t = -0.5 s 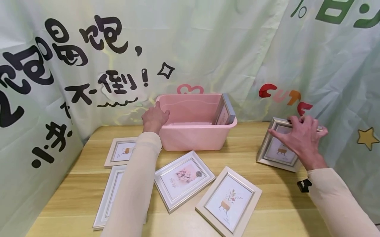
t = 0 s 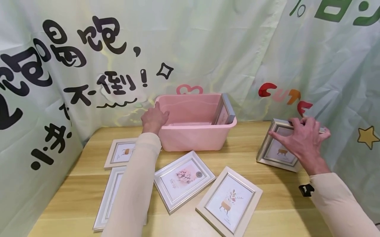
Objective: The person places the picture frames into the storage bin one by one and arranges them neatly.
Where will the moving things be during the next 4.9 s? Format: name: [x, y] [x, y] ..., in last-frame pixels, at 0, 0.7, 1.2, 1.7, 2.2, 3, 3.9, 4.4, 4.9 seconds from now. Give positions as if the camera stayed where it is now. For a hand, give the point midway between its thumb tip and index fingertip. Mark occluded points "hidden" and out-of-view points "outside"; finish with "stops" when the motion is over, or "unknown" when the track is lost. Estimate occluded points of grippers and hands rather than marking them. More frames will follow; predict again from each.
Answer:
silver-beige picture frame with deer print: [284, 146] [284, 146] [286, 148] [285, 150] [286, 151] [281, 150] [275, 134] [272, 123] [269, 112]
right hand: [285, 129] [285, 134] [293, 136] [294, 134] [294, 135] [289, 134] [288, 116] [287, 102] [288, 90]

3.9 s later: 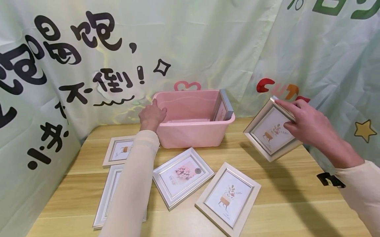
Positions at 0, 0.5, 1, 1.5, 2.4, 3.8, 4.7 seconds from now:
silver-beige picture frame with deer print: [273, 130] [270, 119] [268, 107] [266, 95] [259, 80] [230, 82] [227, 90]
right hand: [286, 111] [285, 97] [286, 85] [292, 74] [288, 57] [251, 57] [242, 63]

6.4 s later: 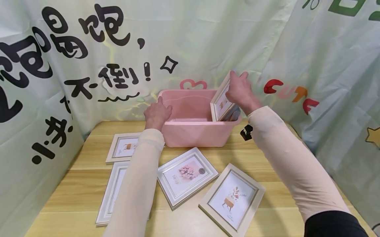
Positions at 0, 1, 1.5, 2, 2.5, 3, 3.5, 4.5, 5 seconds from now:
silver-beige picture frame with deer print: [224, 100] [219, 107] [218, 109] [217, 110] [216, 111] [216, 111] [215, 111] [221, 109] [221, 109]
right hand: [234, 81] [228, 90] [228, 93] [227, 94] [226, 96] [226, 97] [223, 99] [214, 106] [214, 112]

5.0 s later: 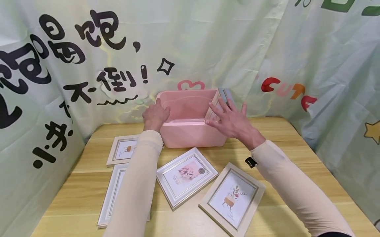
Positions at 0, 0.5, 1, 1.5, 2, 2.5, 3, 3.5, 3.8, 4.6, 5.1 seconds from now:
right hand: [211, 112] [210, 121] [211, 134] [213, 146] [218, 160] [223, 170] [226, 176] [230, 172] [231, 172] [227, 172] [226, 176]

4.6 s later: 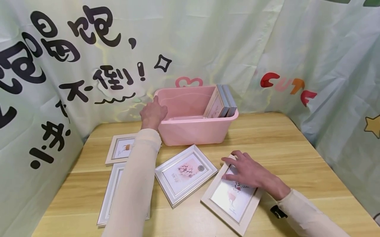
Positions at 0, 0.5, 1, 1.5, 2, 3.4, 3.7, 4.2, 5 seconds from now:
cream picture frame with deer print: [234, 194] [235, 191] [239, 184] [244, 175] [247, 172] [248, 165] [248, 165] [247, 167] [248, 145]
right hand: [226, 169] [226, 173] [229, 167] [233, 161] [235, 158] [239, 153] [248, 149] [245, 151] [253, 125]

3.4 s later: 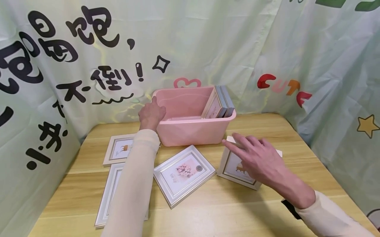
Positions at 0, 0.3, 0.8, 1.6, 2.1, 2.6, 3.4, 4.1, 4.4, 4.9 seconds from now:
cream picture frame with deer print: [245, 164] [246, 164] [245, 166] [245, 145] [243, 121] [239, 102] [234, 91] [231, 86] [228, 89] [225, 91]
right hand: [236, 153] [246, 149] [243, 150] [250, 125] [257, 98] [258, 76] [255, 65] [252, 62] [249, 67] [243, 68]

